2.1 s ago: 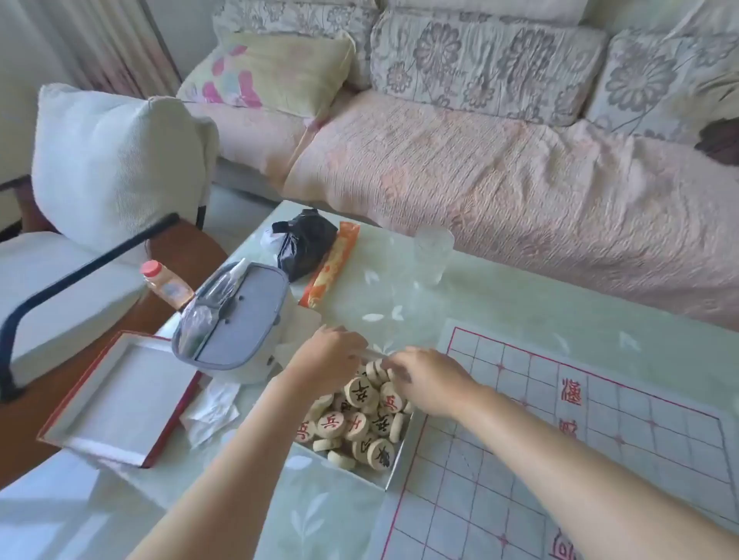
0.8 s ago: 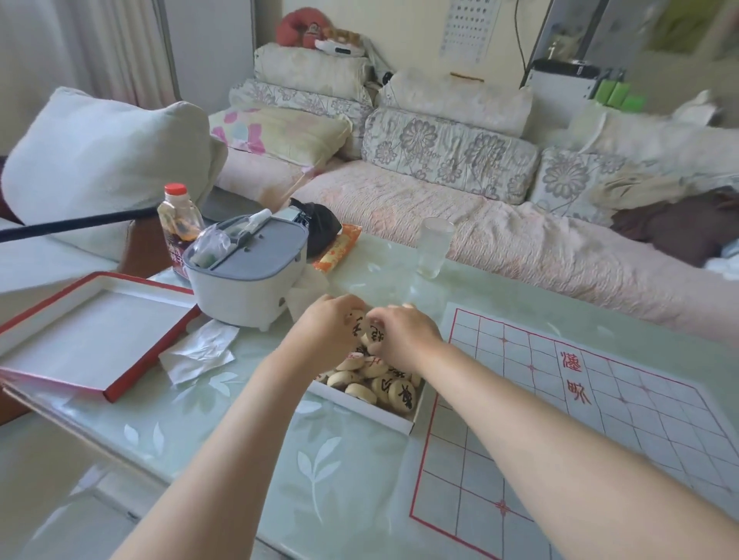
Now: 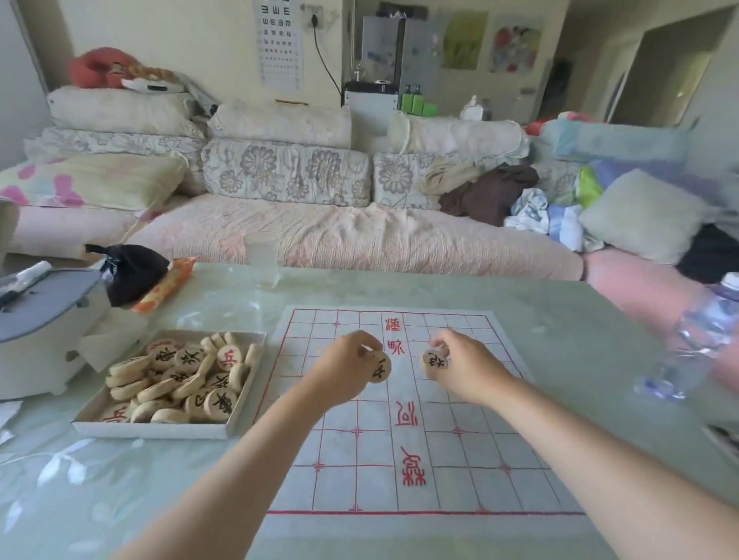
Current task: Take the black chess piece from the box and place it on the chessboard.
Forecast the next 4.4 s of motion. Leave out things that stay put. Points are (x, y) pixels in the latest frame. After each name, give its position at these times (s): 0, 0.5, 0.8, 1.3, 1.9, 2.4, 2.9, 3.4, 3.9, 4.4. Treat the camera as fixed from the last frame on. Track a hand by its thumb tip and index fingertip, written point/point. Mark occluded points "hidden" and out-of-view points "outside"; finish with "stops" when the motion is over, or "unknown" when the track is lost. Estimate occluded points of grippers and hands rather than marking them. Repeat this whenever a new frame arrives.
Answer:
round wooden chess piece, black cannon: (435, 360) (463, 330) (454, 325) hidden hidden (454, 325) stops
round wooden chess piece, black soldier: (378, 367) (424, 336) (423, 328) (422, 315) stops
round wooden chess piece, black horse: hidden hidden hidden hidden hidden hidden hidden hidden (199, 407) (224, 380)
round wooden chess piece, black chariot: (221, 403) (221, 403) (221, 403) (221, 403) (221, 403) (221, 403) (221, 403) (202, 388) (182, 373) (200, 359)
left hand: (368, 353)/(381, 348) (416, 330)/(429, 321) (417, 321)/(423, 314) (429, 310)/(419, 313) (402, 329)/(397, 316) (342, 320)/(342, 311) (189, 362)/(196, 356) (193, 368)/(205, 370) (164, 359)/(169, 370) (189, 346)/(199, 336)
right hand: (424, 360)/(430, 345) (458, 326)/(463, 327) (450, 323)/(454, 323) (416, 325)/(424, 314) (417, 313)/(423, 310) (358, 311)/(353, 311) (233, 374)/(212, 376) (208, 378)/(198, 368) (207, 411)/(198, 401) (217, 395)/(221, 379)

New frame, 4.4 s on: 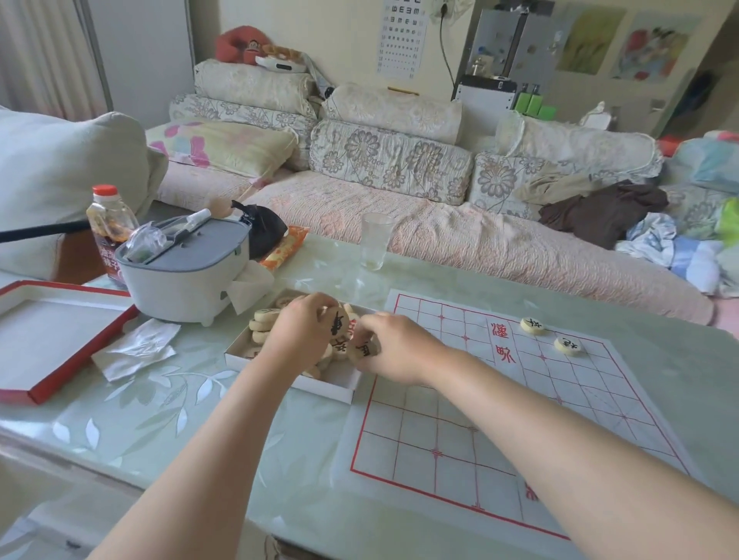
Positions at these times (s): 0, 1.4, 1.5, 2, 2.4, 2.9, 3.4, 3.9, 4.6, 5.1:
round wooden chess piece, black horse: (365, 348) (625, 358) (622, 354) (619, 356) stops
round wooden chess piece, black chariot: (336, 323) (570, 379) (568, 380) (578, 347) (598, 325) (615, 337) (610, 339) (604, 341) stops
left hand: (329, 309)/(335, 301) (583, 391)/(580, 371) (576, 392)/(576, 369) (588, 364)/(582, 336) (599, 329)/(591, 317) (564, 341)/(577, 353) (579, 335)/(584, 332) (466, 319)/(471, 314) (328, 332)/(332, 324) (313, 313)/(322, 304)
right hand: (353, 360)/(356, 346) (620, 357)/(624, 354) (619, 355)/(621, 349) (588, 343)/(588, 340) (599, 331)/(603, 316) (611, 331)/(621, 336) (606, 326)/(597, 329) (488, 329)/(479, 331) (360, 341)/(341, 336) (350, 326)/(339, 322)

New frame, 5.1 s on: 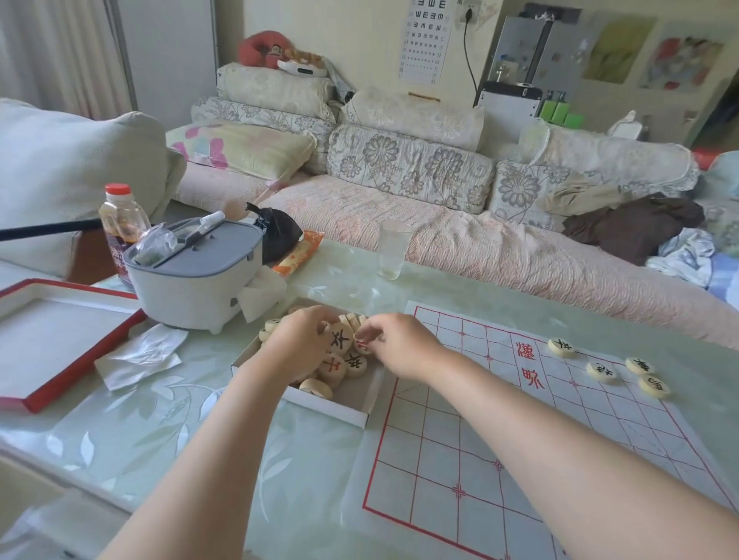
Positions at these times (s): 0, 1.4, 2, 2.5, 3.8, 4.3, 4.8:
round wooden chess piece, black soldier: (354, 361) (598, 397) (585, 380) hidden (580, 382) stops
round wooden chess piece, black soldier: (338, 338) (528, 404) (550, 390) (595, 414) (605, 437) stops
left hand: (328, 326)/(338, 315) (532, 385)/(537, 382) (554, 377)/(551, 373) (597, 403)/(587, 399) (442, 381)/(441, 362) (324, 352)/(329, 335) (308, 345)/(317, 335)
right hand: (367, 341)/(355, 336) (589, 396)/(593, 394) (584, 379)/(583, 372) (599, 432)/(616, 417) (466, 396)/(459, 388) (346, 347)/(331, 327) (348, 350)/(322, 328)

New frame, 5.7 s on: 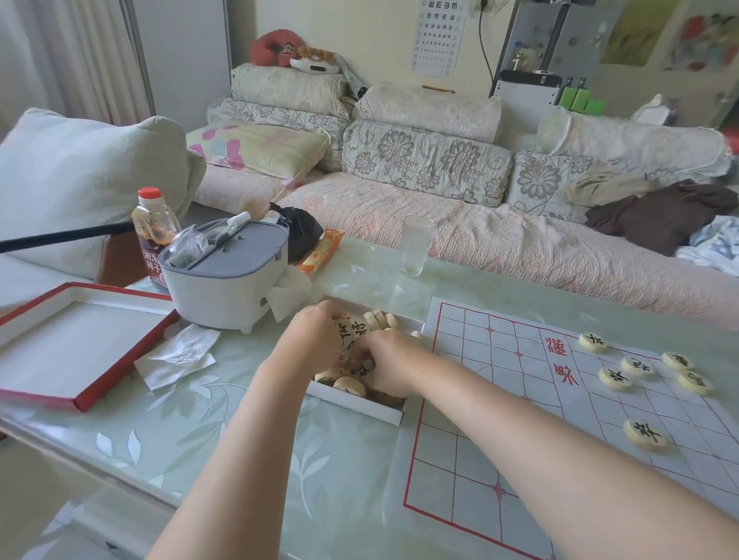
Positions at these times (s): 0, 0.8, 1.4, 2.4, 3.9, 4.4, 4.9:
round wooden chess piece, black cannon: (360, 367) (618, 442) (700, 513) outside stops
round wooden chess piece, black soldier: (344, 333) (553, 432) (632, 486) (687, 504) hidden hidden hidden
round wooden chess piece, black general: hidden hidden hidden hidden (359, 327) (356, 325) (401, 315)
round wooden chess piece, black chariot: hidden (336, 319) (336, 319) (336, 319) (336, 319) (338, 321) (371, 307)
left hand: (323, 323)/(338, 308) (555, 418)/(567, 412) (663, 493)/(638, 472) (725, 521)/(679, 478) (321, 313)/(336, 295) (323, 323)/(333, 301) (381, 313)/(368, 286)
right hand: (354, 375)/(349, 367) (609, 445)/(616, 441) (712, 524)/(706, 511) outside/(723, 505) (374, 329)/(359, 312) (361, 332)/(343, 316) (394, 322)/(391, 304)

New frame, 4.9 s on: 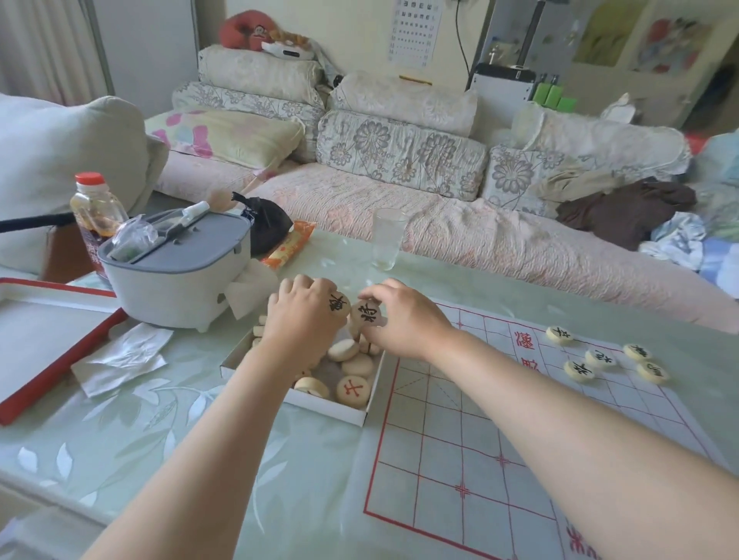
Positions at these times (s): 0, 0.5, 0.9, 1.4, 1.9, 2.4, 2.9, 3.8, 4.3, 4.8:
round wooden chess piece, black general: (368, 312) (538, 379) (696, 431) (721, 457) stops
round wooden chess piece, black chariot: (336, 304) (485, 383) (641, 426) (673, 446) outside outside outside hidden hidden hidden
left hand: (346, 309)/(333, 281) (497, 394)/(494, 361) (667, 442)/(649, 401) (690, 468)/(680, 424) outside outside outside (511, 421)/(508, 393) (310, 336)/(321, 307) (297, 343)/(299, 305)
right hand: (360, 318)/(358, 300) (541, 386)/(538, 360) (703, 432)/(705, 427) (728, 456)/(733, 452) outside outside outside (566, 438)/(556, 433) (352, 353)/(341, 330) (315, 346)/(301, 317)

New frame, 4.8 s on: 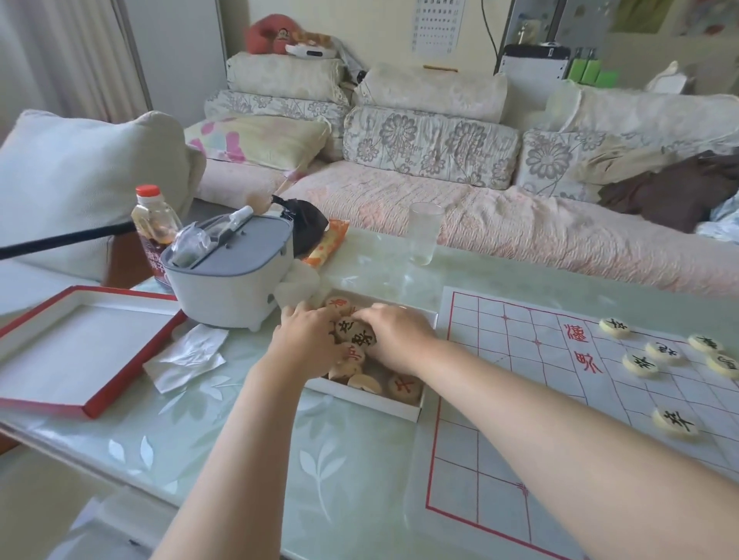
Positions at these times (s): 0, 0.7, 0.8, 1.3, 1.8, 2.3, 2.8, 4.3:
round wooden chess piece, black soldier: hidden (352, 328) (352, 327) (398, 316) (602, 378) (738, 452) outside outside
round wooden chess piece, black elephant: hidden (333, 315) (330, 316) (367, 309) (564, 391) (685, 465) (722, 494) outside
left hand: (347, 340)/(346, 303) (316, 306)/(330, 297) (311, 307)/(329, 297) (349, 303)/(369, 286) (533, 365)/(540, 360) (655, 454)/(657, 433) (686, 492)/(667, 440) outside
right hand: (362, 343)/(347, 315) (370, 330)/(343, 310) (361, 331)/(341, 314) (385, 321)/(390, 308) (595, 380)/(599, 368) outside outside outside

